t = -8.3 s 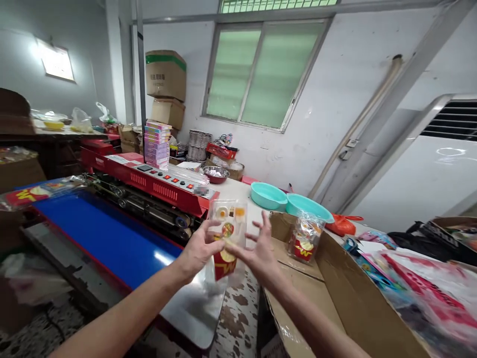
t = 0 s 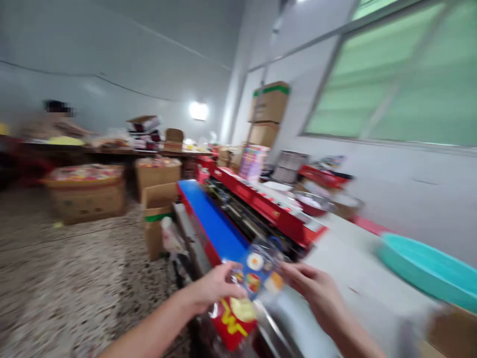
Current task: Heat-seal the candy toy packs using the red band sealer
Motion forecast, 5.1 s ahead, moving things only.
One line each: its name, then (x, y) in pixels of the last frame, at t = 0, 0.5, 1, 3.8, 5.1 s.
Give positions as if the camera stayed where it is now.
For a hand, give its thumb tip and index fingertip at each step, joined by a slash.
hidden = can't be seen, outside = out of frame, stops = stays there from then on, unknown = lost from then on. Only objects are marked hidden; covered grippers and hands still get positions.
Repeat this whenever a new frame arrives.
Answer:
clear candy toy pack with red fries carton: (244, 298) (267, 313) (275, 326) (221, 186) hidden
clear candy toy pack with red fries carton: hidden outside outside hidden (316, 326)
left hand: (254, 296)/(251, 271) (283, 266)/(280, 262) (292, 265)/(288, 263) (351, 291)/(323, 253) (314, 300)/(312, 282)
right hand: (286, 268)/(283, 272) (304, 277)/(305, 287) (301, 304)/(314, 295) unknown

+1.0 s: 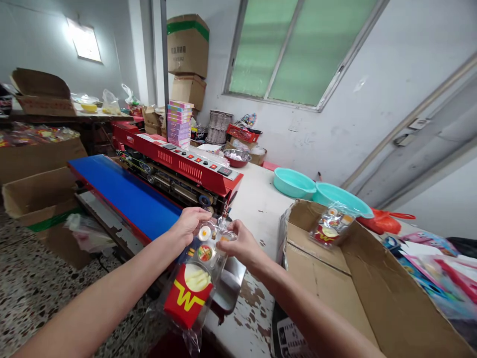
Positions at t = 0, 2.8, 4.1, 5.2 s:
clear candy toy pack with red fries carton: (197, 275) (104, 154) hidden hidden
clear candy toy pack with red fries carton: (331, 226) hidden (215, 269) (198, 246)
left hand: (213, 215)/(210, 215) (248, 218)/(234, 196) (224, 238)/(226, 223) (209, 217)/(202, 215)

